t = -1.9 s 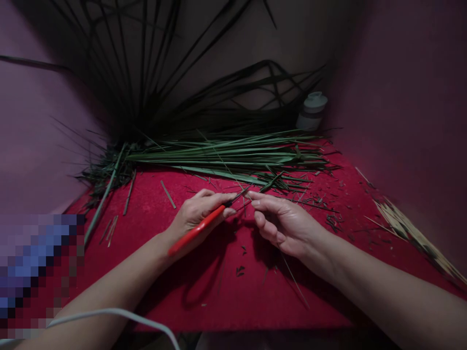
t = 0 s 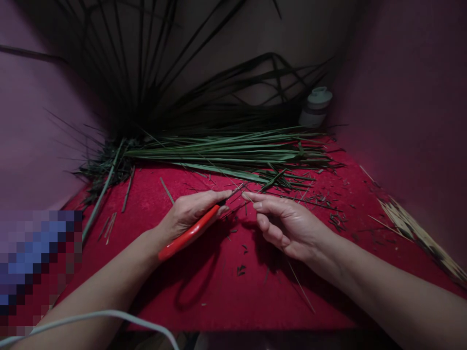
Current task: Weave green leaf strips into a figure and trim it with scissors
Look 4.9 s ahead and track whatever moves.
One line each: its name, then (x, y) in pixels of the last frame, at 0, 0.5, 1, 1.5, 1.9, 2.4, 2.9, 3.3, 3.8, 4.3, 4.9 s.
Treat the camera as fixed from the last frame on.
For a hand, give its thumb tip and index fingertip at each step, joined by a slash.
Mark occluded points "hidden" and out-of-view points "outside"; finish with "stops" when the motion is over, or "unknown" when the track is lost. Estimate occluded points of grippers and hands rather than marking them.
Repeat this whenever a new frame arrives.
scissors with red and yellow handles: (205, 219) (199, 211) (199, 214) (197, 212) (212, 228) (211, 227) (210, 229) (212, 233) (200, 221) (210, 234) (202, 227)
long thin leaf rib: (244, 193) (243, 192) (243, 192) (244, 196) (241, 199) (242, 202) stops
left hand: (226, 213)/(236, 197) (220, 209)/(227, 191) (221, 209)/(228, 193) (216, 208)/(224, 191) (225, 218)/(240, 206) (229, 223)/(239, 211) (218, 220)/(234, 209) (225, 229)/(242, 214) (219, 215)/(229, 205) (223, 229)/(238, 215) (223, 220)/(233, 209)
right hand: (256, 206)/(243, 195) (257, 207)/(244, 194) (258, 207)/(244, 195) (253, 210)/(243, 204) (251, 211)/(251, 208) (248, 211)/(250, 213) (249, 212)/(249, 214) stops

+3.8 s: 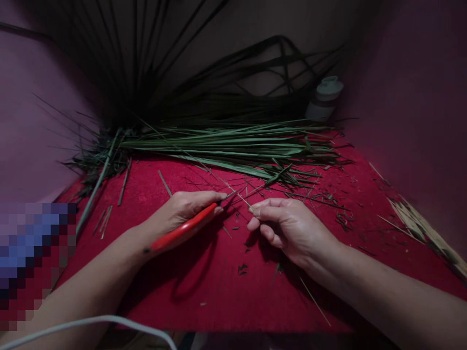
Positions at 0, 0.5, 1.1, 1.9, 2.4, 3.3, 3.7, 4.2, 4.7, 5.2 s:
scissors with red and yellow handles: (199, 218) (210, 232) (201, 225) (195, 217) (206, 230) (193, 205) (204, 229) (195, 219) (191, 204) (176, 199)
long thin leaf rib: (246, 202) (245, 203) (245, 201) (245, 200) (246, 200) (242, 202) (238, 206) (240, 200) (241, 200) (248, 191)
left hand: (220, 212)/(231, 201) (223, 226)/(240, 212) (224, 217)/(234, 206) (219, 209)/(227, 198) (224, 223)/(238, 206) (224, 202)/(227, 178) (228, 215)/(239, 196) (222, 204)/(225, 174) (212, 192)/(213, 168) (173, 194)/(174, 194)
right hand: (252, 211)/(252, 212) (252, 212)/(252, 213) (254, 212)/(254, 212) (255, 212)/(255, 210) (255, 213)/(253, 209) (253, 217)/(246, 208) (244, 217)/(242, 213) (249, 213)/(242, 205) (252, 213)/(245, 206) (258, 206)/(252, 198)

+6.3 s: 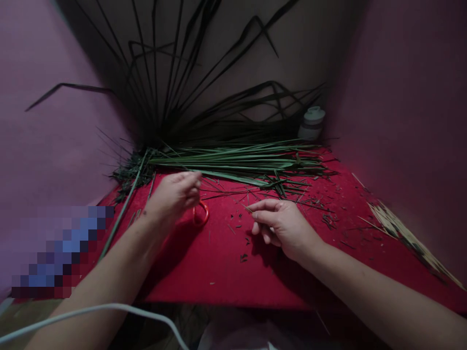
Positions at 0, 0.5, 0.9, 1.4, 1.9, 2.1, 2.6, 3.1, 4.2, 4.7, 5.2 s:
scissors with red and yellow handles: (197, 209) (197, 209) (197, 209) (197, 209) (197, 209) (197, 209) (197, 209) (197, 209) (197, 209) (197, 209) (182, 205)
long thin leaf rib: (246, 207) (251, 195) (245, 200) (231, 195) (230, 198) (228, 201) (228, 201) (233, 191) (230, 197) (230, 154) (269, 140)
left hand: (214, 180)/(204, 190) (156, 168)/(152, 179) (239, 187)/(235, 192) (211, 171)/(211, 171) (220, 178)/(219, 181) (204, 170)/(205, 170) (182, 163)/(185, 161) (208, 172)/(212, 171) (212, 176)/(209, 178) (186, 186)/(185, 182) unknown
right hand: (251, 214)/(248, 211) (260, 206)/(257, 203) (255, 213)/(250, 206) (249, 217)/(250, 219) (248, 222)/(250, 224) (253, 226)/(249, 226) (260, 226)/(253, 225) (258, 214)/(257, 217) (255, 224)/(254, 226) (253, 227)/(255, 220) (259, 204)/(263, 204)

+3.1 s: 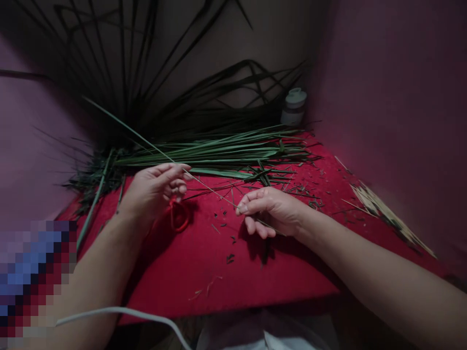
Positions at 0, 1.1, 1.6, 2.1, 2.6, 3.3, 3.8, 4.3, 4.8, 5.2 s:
scissors with red and yellow handles: (177, 212) (177, 212) (177, 212) (156, 211) (137, 210) (133, 212) stops
long thin leaf rib: (212, 190) (208, 197) (202, 148) (245, 127) (186, 131) (130, 180) (116, 174) hidden hidden hidden
woven green leaf figure: (262, 174) (262, 174) (262, 174) (262, 174) (262, 174) (262, 174) (260, 175) (298, 136) hidden (293, 237)
left hand: (181, 170)/(186, 168) (185, 175)/(183, 177) (157, 189)/(155, 184) unknown
right hand: (240, 213)/(240, 215) (237, 224)/(237, 225) (236, 227)/(237, 219) (240, 201)/(245, 200) (231, 215)/(230, 212) (275, 165)/(275, 160) (255, 173)/(262, 172) (295, 128)/(301, 127) unknown

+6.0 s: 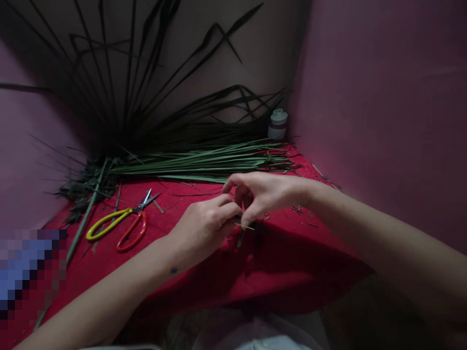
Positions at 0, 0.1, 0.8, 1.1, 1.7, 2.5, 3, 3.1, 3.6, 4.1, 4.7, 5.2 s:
long thin leaf rib: (247, 227) (235, 219) (231, 223) (212, 202) (213, 200) (211, 206) (213, 205) (214, 206) (213, 206) (217, 207) (216, 211) (217, 207)
woven green leaf figure: (244, 220) (241, 212) (240, 195) (235, 193) (236, 198) (234, 201) (234, 203) (234, 204) (233, 207) (236, 203) stops
left hand: (239, 217)/(240, 222) (230, 211)/(233, 213) (226, 209)/(231, 207) (224, 193)/(222, 195) (228, 203)/(228, 198) (224, 204)/(226, 206) (226, 202)/(226, 207) (228, 203)/(225, 209) (223, 208)/(224, 209) (230, 202)/(222, 212) (229, 203)/(223, 209) (230, 200)/(224, 205)
right hand: (242, 223)/(228, 197) (243, 195)/(238, 178) (237, 200)/(237, 197) (231, 201)/(233, 196) (227, 200)/(233, 204) (227, 206)/(230, 210) (225, 209)/(228, 213) (226, 210)/(228, 213) (225, 214)/(227, 218) (229, 206)/(237, 216) (227, 205)/(232, 213) (229, 201)/(234, 209)

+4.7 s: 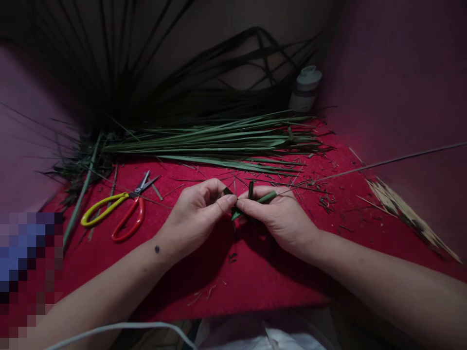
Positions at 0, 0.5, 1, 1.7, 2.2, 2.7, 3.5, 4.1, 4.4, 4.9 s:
long thin leaf rib: (220, 207) (222, 202) (220, 200) (221, 203) (224, 201) (220, 202) (242, 187) (165, 209) (163, 212) (166, 212)
woven green leaf figure: (249, 199) (252, 197) (254, 194) (250, 199) (252, 197) (248, 198) (264, 183) stops
left hand: (238, 197)/(229, 205) (240, 193)/(232, 199) (240, 193)/(229, 200) (238, 199)/(239, 196) (242, 196)/(238, 197) (239, 198)/(240, 196) (211, 198)/(239, 179) (224, 198)/(238, 187) (227, 200)/(237, 190) (231, 197)/(240, 192)
right hand: (236, 201)/(242, 212) (238, 197)/(244, 205) (242, 193)/(243, 197) (237, 203)/(241, 206) (240, 197)/(243, 200) (234, 205)/(236, 203) (257, 180)/(258, 180) (258, 180)/(257, 179) (258, 180)/(257, 179) (256, 183)/(254, 183)

